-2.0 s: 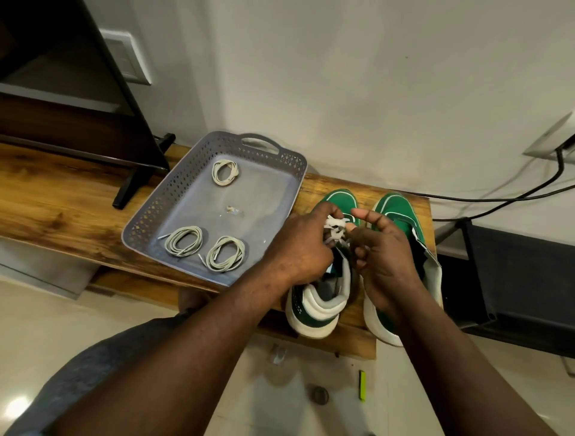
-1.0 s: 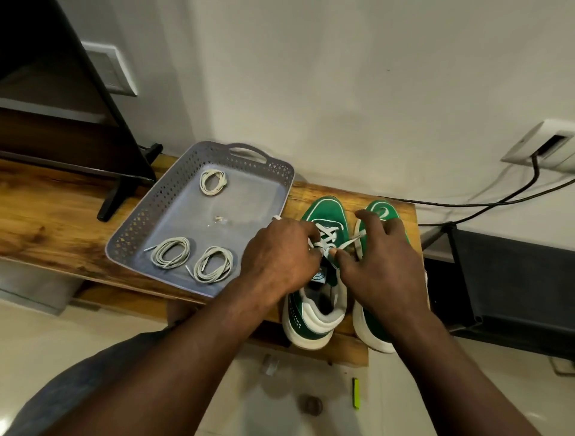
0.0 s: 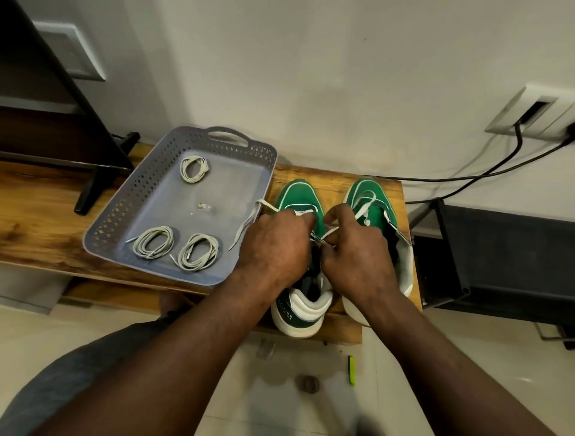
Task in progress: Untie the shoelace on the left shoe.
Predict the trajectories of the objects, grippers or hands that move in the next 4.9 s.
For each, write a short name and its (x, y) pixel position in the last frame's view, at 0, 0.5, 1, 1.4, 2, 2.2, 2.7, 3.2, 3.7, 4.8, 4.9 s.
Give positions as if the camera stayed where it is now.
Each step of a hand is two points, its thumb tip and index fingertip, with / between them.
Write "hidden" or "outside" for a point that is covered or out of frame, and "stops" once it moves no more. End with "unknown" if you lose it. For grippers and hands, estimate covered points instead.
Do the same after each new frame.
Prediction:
white shoelace: (317, 234) (314, 231) (313, 233) (303, 229) (309, 232) (312, 236) (302, 229) (307, 224) (301, 223) (304, 227) (302, 228)
left hand: (308, 230)/(310, 219) (298, 224)/(303, 221) (315, 236)/(304, 240) (318, 248)/(297, 256) (314, 226)/(300, 214) (317, 245)/(305, 240) (269, 184)/(280, 184) (304, 244)/(294, 235) (290, 225)/(286, 225) (296, 230)/(290, 239) (295, 231)/(288, 239)
right hand: (323, 244)/(327, 215) (325, 243)/(330, 219) (324, 244)/(329, 217) (325, 242)/(329, 218) (319, 243)/(324, 221) (322, 245)/(327, 220) (321, 250)/(323, 225) (314, 248)/(311, 225) (308, 254)/(299, 226) (302, 243)/(302, 237) (299, 239)/(299, 236)

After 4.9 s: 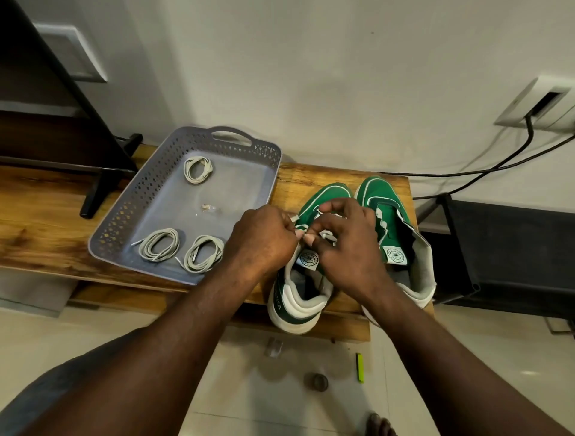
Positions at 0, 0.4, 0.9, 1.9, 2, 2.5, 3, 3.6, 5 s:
green and white sneaker: (307, 259) (310, 259) (309, 261) (312, 263) (312, 264) (309, 271) (309, 272) (310, 268) (303, 264)
white shoelace: (310, 227) (313, 227) (332, 230) (327, 226) (328, 226) (321, 231) (321, 234) (319, 232) (321, 226)
left hand: (303, 230)/(296, 238) (303, 232)/(305, 228) (305, 231)/(297, 232) (318, 240)/(329, 223) (320, 240)/(328, 223) (312, 233)/(313, 221) (312, 252)/(315, 238) (305, 239)/(301, 238) (323, 236)/(311, 250)
right hand: (306, 238)/(306, 235) (307, 231)/(320, 237) (362, 198)/(357, 198) (330, 241)/(334, 214) (334, 241)/(337, 213) (321, 250)/(325, 227) (316, 248)/(329, 220) (320, 244)/(333, 222) (328, 244)/(335, 214)

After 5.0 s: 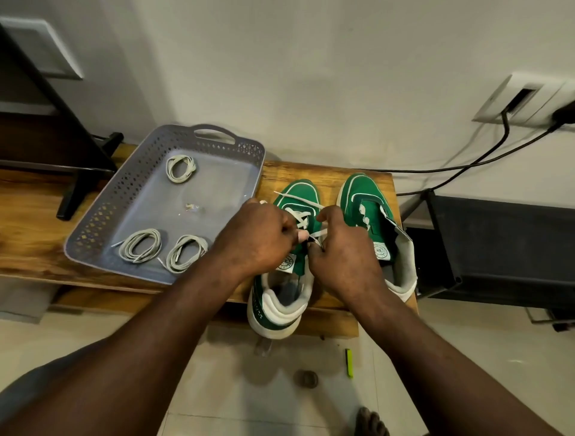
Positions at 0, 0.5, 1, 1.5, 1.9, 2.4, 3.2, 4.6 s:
white shoelace: (304, 223) (305, 219) (307, 221) (291, 226) (295, 227) (296, 225) (295, 228) (281, 239)
left hand: (306, 232)/(293, 246) (311, 224)/(304, 235) (315, 219)/(309, 237) (279, 183)/(258, 192) (284, 219)/(271, 210) (298, 232)/(303, 220) (296, 241)/(286, 235) (271, 225)/(272, 220)
right hand: (311, 241)/(318, 211) (310, 240)/(320, 208) (311, 242)/(322, 207) (312, 242)/(323, 205) (312, 241)/(316, 218) (308, 240)/(312, 217) (296, 239)/(300, 221) (289, 246)/(283, 251)

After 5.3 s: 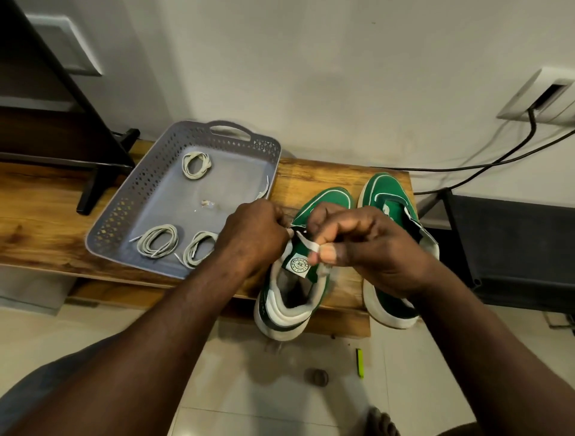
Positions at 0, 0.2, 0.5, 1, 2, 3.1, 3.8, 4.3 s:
green and white sneaker: (299, 264) (300, 265) (303, 265) (302, 269) (310, 270) (298, 266) stops
white shoelace: (310, 244) (320, 257) (307, 240) (321, 234) (309, 232) (309, 227) (306, 227) (294, 228)
left hand: (288, 230)/(290, 230) (295, 230)/(295, 232) (292, 230)/(292, 236) (294, 234)/(300, 221) (296, 255)/(299, 243) (306, 210)/(304, 227) (319, 208)/(310, 226) (299, 183)/(277, 185)
right hand: (316, 260)/(308, 257) (311, 217)/(328, 248) (297, 246)/(302, 248) (341, 204)/(342, 204) (334, 237)/(335, 215) (325, 233)/(325, 215) (319, 236)/(321, 214) (323, 235)/(326, 213)

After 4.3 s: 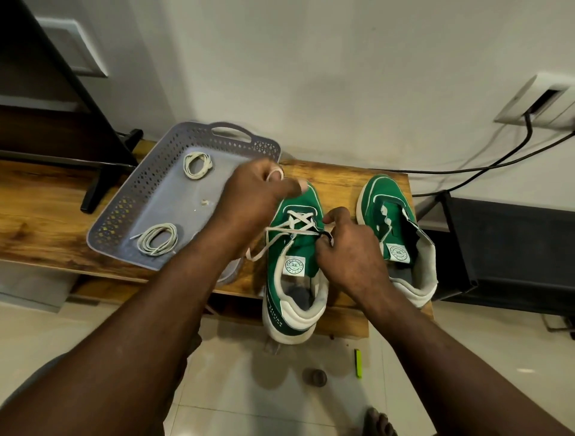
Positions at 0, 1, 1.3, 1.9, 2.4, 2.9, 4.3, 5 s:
white shoelace: (293, 227) (301, 226) (303, 227) (304, 228) (302, 231) (302, 238) (298, 229) (319, 236)
left hand: (299, 183)/(277, 185) (288, 198)/(274, 149) (302, 244)/(296, 234) (290, 234)/(291, 230) (293, 237)/(285, 236) (288, 233)/(281, 233) (285, 230)/(289, 229) (290, 238)/(303, 218)
right hand: (322, 234)/(325, 213) (319, 234)/(319, 215) (313, 236)/(308, 219) (307, 243)/(302, 230) (299, 243)/(309, 248) (319, 242)/(319, 260) (308, 222)/(312, 236) (339, 202)/(353, 177)

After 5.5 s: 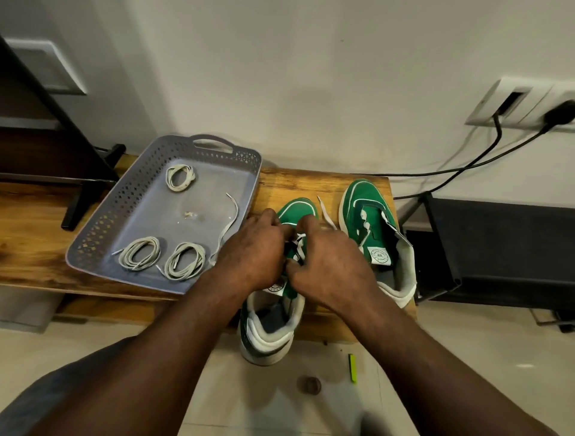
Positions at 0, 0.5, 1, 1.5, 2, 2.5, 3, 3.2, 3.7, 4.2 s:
green and white sneaker: (279, 282) (294, 287) (292, 288) (290, 292) (290, 295) (290, 283) stops
white shoelace: (299, 241) (301, 241) (299, 242) (301, 245) (297, 246) (294, 239) (280, 238) (283, 243) (293, 238) (258, 243)
left hand: (284, 258)/(297, 233) (294, 239)/(290, 232) (297, 247)/(293, 251) (297, 245)/(292, 242) (295, 243)/(292, 247) (295, 243)/(286, 248) (283, 220)/(284, 238) (281, 232)/(270, 241) (286, 237)/(292, 236) (270, 208)/(266, 219)
right hand: (284, 259)/(295, 226) (300, 246)/(307, 221) (307, 246)/(311, 223) (305, 247)/(309, 223) (301, 247)/(306, 225) (296, 246)/(308, 218) (308, 248)/(316, 217) stops

